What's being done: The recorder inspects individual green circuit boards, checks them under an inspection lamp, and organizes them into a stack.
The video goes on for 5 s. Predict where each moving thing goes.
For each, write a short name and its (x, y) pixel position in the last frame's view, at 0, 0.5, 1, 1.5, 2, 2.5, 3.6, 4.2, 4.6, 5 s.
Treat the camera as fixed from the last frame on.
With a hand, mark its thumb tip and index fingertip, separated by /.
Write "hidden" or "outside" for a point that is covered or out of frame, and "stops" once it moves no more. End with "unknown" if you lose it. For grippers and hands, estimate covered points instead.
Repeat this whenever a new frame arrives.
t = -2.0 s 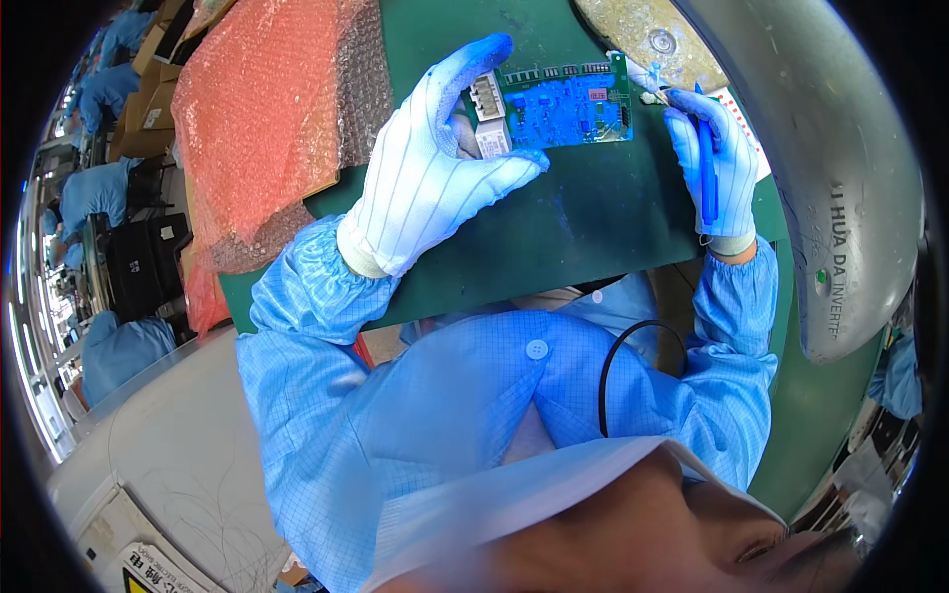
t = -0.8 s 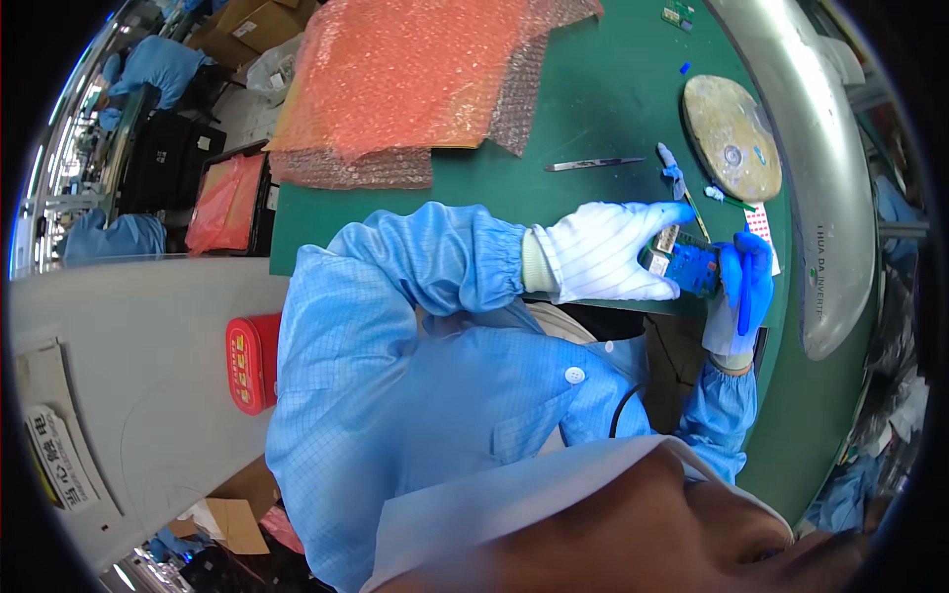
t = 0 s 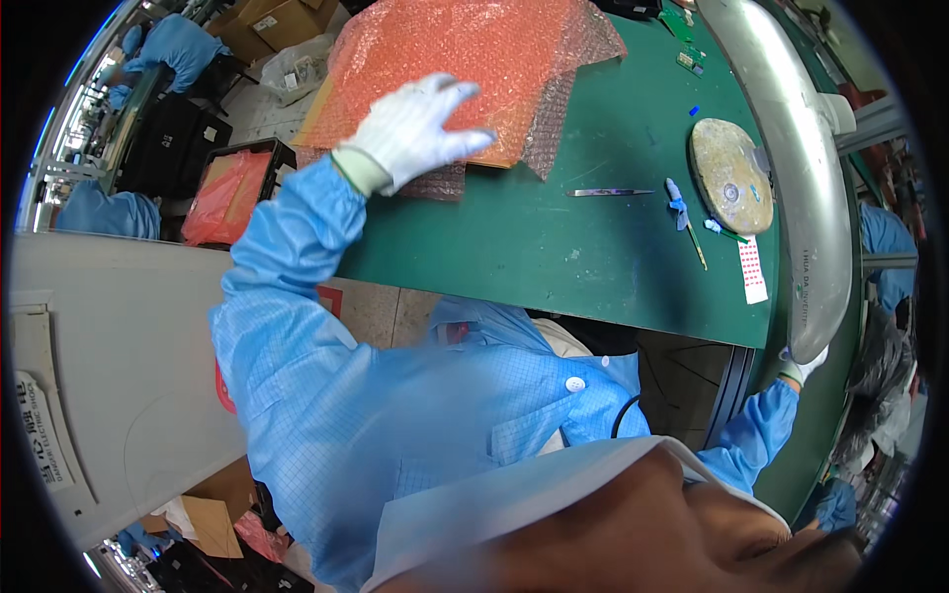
blue pen: (711, 291) (685, 275) (565, 47) (543, 37) (521, 121) (569, 85) (515, 19) (505, 67) (610, 144) (680, 214)
pink bubble wrap sheet: (452, 71) (462, 83) (453, 80) (446, 95) (441, 86) (448, 66) (413, 78) (442, 81) (507, 87) (507, 87)
left hand: (485, 138)/(466, 84) (463, 10)/outside unknown
right hand: (815, 316)/(819, 308) (678, 252)/(692, 228) (548, 35)/(559, 14) (525, 36)/(545, 18) (502, 130)/(507, 106) (543, 73)/(543, 61) (492, 14)/outside (484, 78)/(501, 48) (578, 137)/(590, 107) (662, 184)/(663, 178)

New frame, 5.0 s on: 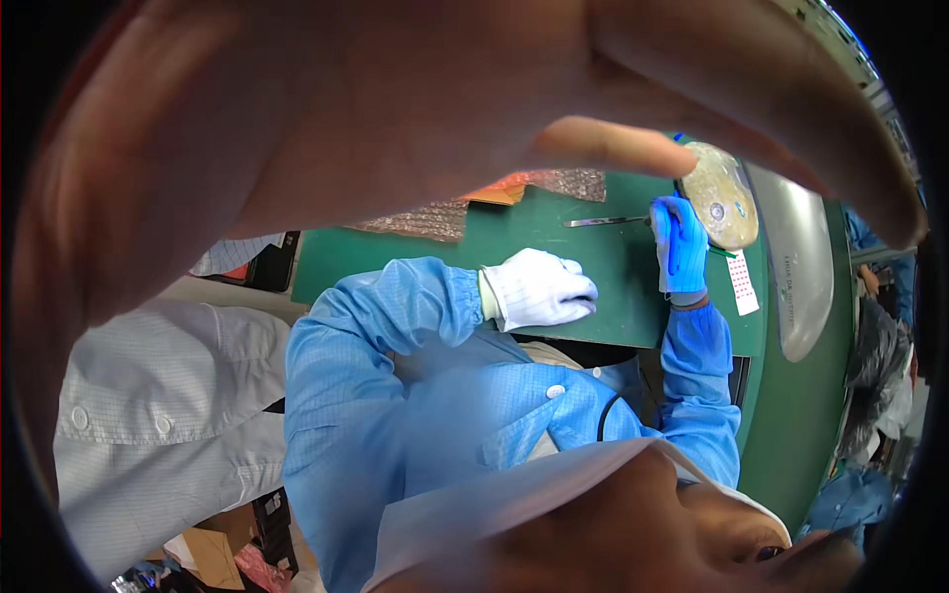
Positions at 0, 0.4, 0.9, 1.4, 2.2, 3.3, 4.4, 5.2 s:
blue pen: (675, 237) (665, 239) (653, 237) (644, 250) (650, 243) (601, 137) (461, 47) outside
pink bubble wrap sheet: hidden hidden hidden hidden (501, 17) (501, 17) (459, 27) (435, 60)
thin pink bubble wrap sheet: hidden hidden (477, 175) (477, 175) (477, 175) (470, 144) (413, 136) (405, 145)
cardboard tray of green circuit boards: hidden hidden (470, 185) (470, 185) (470, 185) (469, 154) (420, 158) (420, 158)
left hand: (583, 313)/(585, 299) (582, 315)/(585, 301) (582, 309)/(585, 296) (572, 318)/(578, 305) (580, 305)/(583, 292) (369, 132)/(366, 122) (399, 156)/(388, 129) (368, 54)/(361, 37)
right hand: (657, 209)/(658, 203) (646, 214)/(648, 212) (634, 214)/(644, 208) (631, 225)/(639, 219) (627, 220)/(636, 213) (588, 134)/(600, 124) (459, 53)/(476, 42) outside

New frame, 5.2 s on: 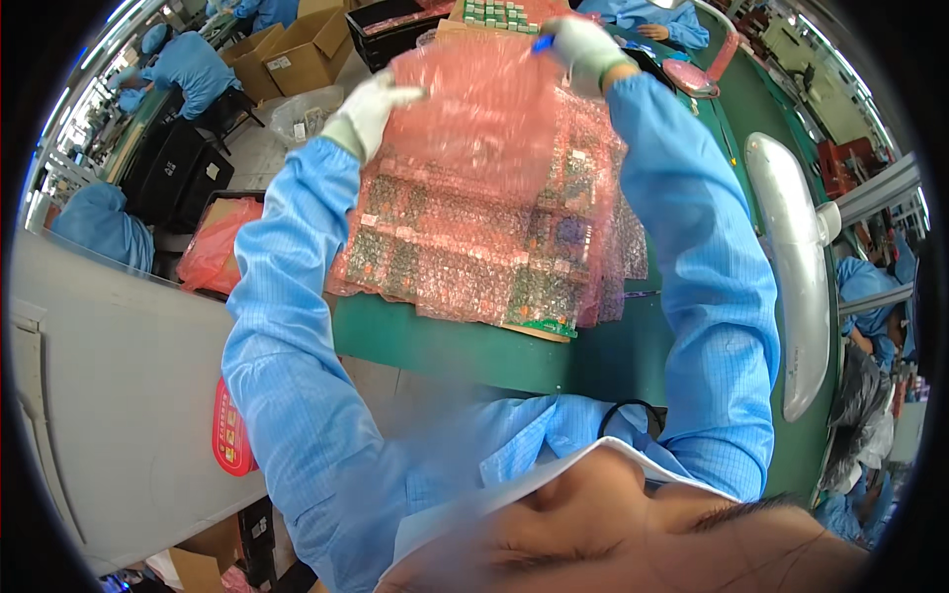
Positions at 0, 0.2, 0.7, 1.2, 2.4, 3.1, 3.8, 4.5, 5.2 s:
blue pen: (546, 42) (547, 72) (547, 149) (608, 78) (584, 292) (589, 242) (615, 253) (614, 228) (554, 209)
pink bubble wrap sheet: (474, 107) (468, 47) (447, 172) (453, 179) (468, 188) (428, 194) (450, 178) (501, 183) (497, 156)
thin pink bubble wrap sheet: (482, 230) (482, 230) (482, 230) (482, 230) (620, 216) (562, 224) (562, 228) (519, 227) (513, 200)
left hand: (418, 97)/(404, 73) (391, 7)/outside (381, 217)/(360, 170) (472, 236)/(473, 178) (568, 159)/(539, 106) (360, 151)/(350, 115) (452, 260)/(452, 223) (568, 287)/(526, 218) (507, 220)/(489, 179)
right hand: (555, 43)/(542, 35) outside (539, 141)/(535, 124) (606, 78)/(614, 75) (567, 267)/(576, 251) (568, 221)/(583, 213) (598, 239)/(617, 227) (596, 223)/(604, 209) (542, 191)/(555, 172)

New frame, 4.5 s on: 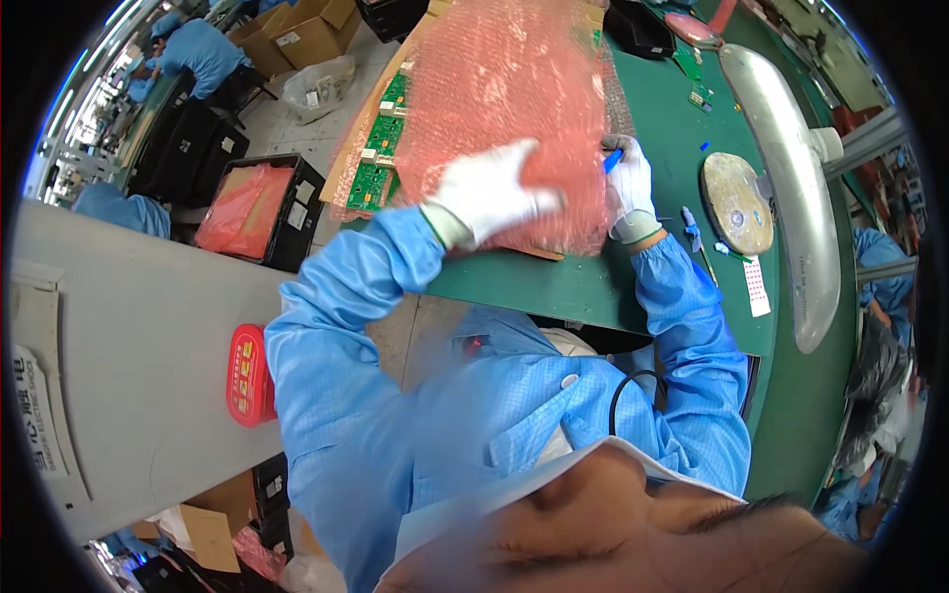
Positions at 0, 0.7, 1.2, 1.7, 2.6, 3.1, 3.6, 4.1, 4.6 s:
blue pen: (612, 159) (544, 129) (640, 124) (720, 153) (671, 186) (725, 451) (720, 473) (717, 484) (630, 229)
pink bubble wrap sheet: (501, 119) (502, 93) (543, 93) (617, 141) (581, 184) (712, 389) outside hidden hidden
thin pink bubble wrap sheet: (512, 148) (521, 127) (565, 129) (615, 178) (589, 230) (744, 570) outside hidden hidden
left hand: (560, 203)/(521, 144) (505, 149)/(487, 112) (561, 164)/(576, 133) (517, 211)/(513, 155) (509, 188)/(501, 122) (581, 313)/(628, 305) (615, 385)/(650, 400) (568, 332)/(604, 315) (579, 210)/(576, 183)
right hand: (594, 153)/(602, 141) (530, 111)/(544, 95) (609, 114)/(607, 109) (683, 142)/(682, 133) (639, 171)/(664, 134) (731, 430)/(765, 415) outside (724, 460)/(734, 459) (615, 223)/(621, 208)

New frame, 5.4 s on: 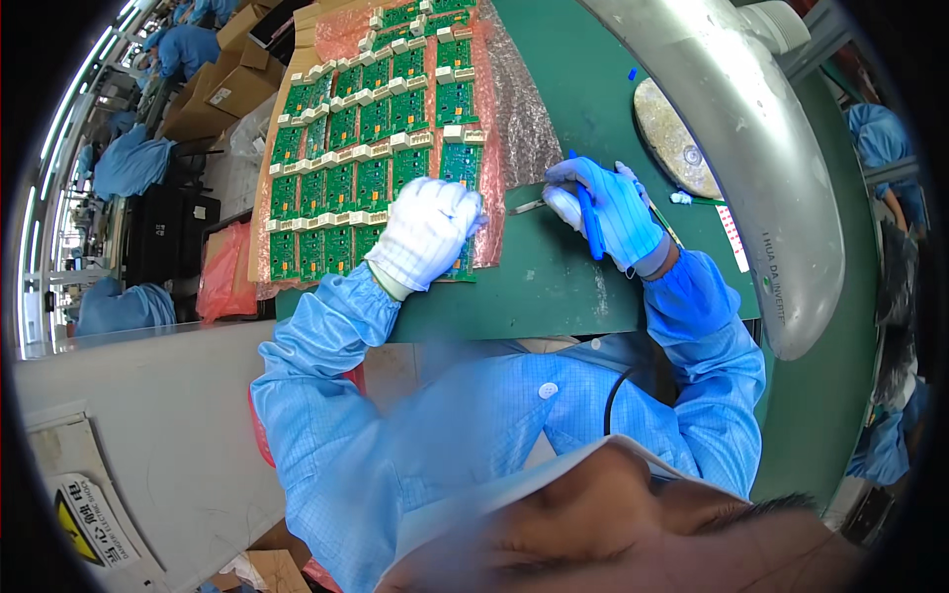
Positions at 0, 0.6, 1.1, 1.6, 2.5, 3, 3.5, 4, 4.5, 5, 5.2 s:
blue pen: (586, 211) (608, 193) (625, 203) (643, 214) (690, 191) (692, 190) (682, 195) (683, 197) (682, 201) (671, 223) (667, 230)
green circuit board with white connector: (458, 249) (487, 214) (603, 156) (590, 157) (598, 161) (567, 145) (569, 145) (568, 147) (569, 146) (532, 107) (529, 102)
green circuit board with white connector: (461, 163) (359, 102) (475, 130) (483, 131) (571, 232) stops
left hand: (479, 218)/(473, 198) (465, 184)/(440, 184) (493, 171)/(495, 143) (500, 133)/(475, 123) (522, 140)/(575, 164) (496, 129)/(549, 145) (495, 128)/(549, 145) unknown
right hand: (550, 201)/(551, 175) (562, 177)/(534, 187) (642, 134)/(632, 120) (618, 155)/(628, 140) (652, 139)/(639, 123) (644, 150)/(637, 125) (633, 156)/(635, 129) (633, 155)/(635, 130) (635, 156)/(636, 130) (673, 140)/(668, 138) (650, 197)/(657, 193)

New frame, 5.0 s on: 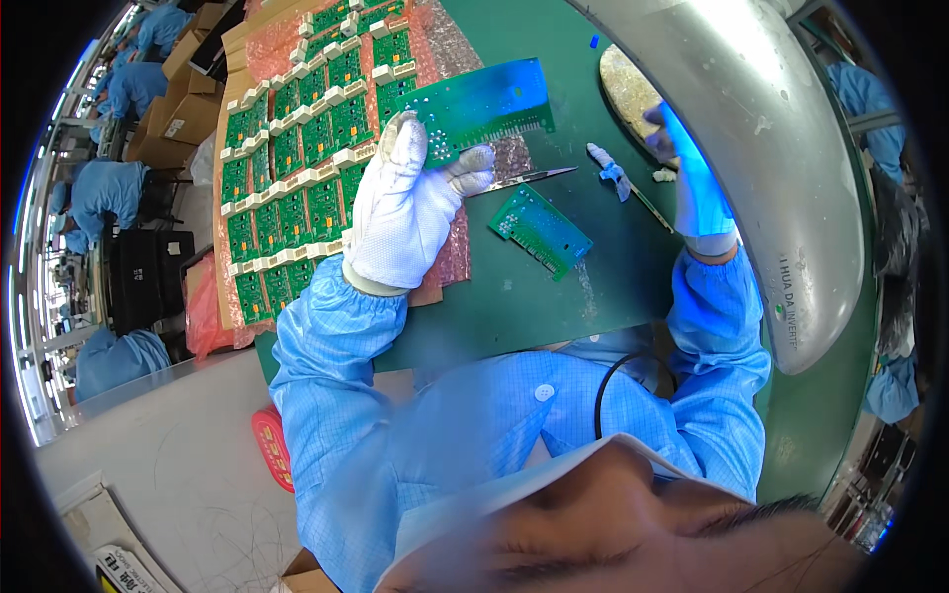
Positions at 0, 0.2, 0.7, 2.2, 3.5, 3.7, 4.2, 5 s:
blue pen: (657, 208) (653, 214) (656, 204) (654, 229) (642, 224) (625, 225) (657, 221) (652, 225)
green circuit board with white connector: (477, 108) (476, 103) (477, 104) (525, 112) stops
thin brush with cloth-wrapped tip: (620, 179) (616, 175) (616, 128) (640, 120) (624, 130) (601, 143) (640, 111) (633, 126)
left hand: (408, 130)/(437, 109) (408, 125)/(435, 105) (428, 133)/(432, 94) (502, 146)/(473, 101) (511, 145)/(493, 102) (508, 144)/(492, 103) (504, 143)/(487, 99) (506, 145)/(482, 101)
right hand: (653, 116)/(646, 113) (631, 179)/(638, 173) (632, 175)/(629, 142) (641, 172)/(628, 128) (619, 182)/(616, 145) (628, 163)/(627, 117) (664, 175)/(663, 164) (625, 180)/(617, 151)

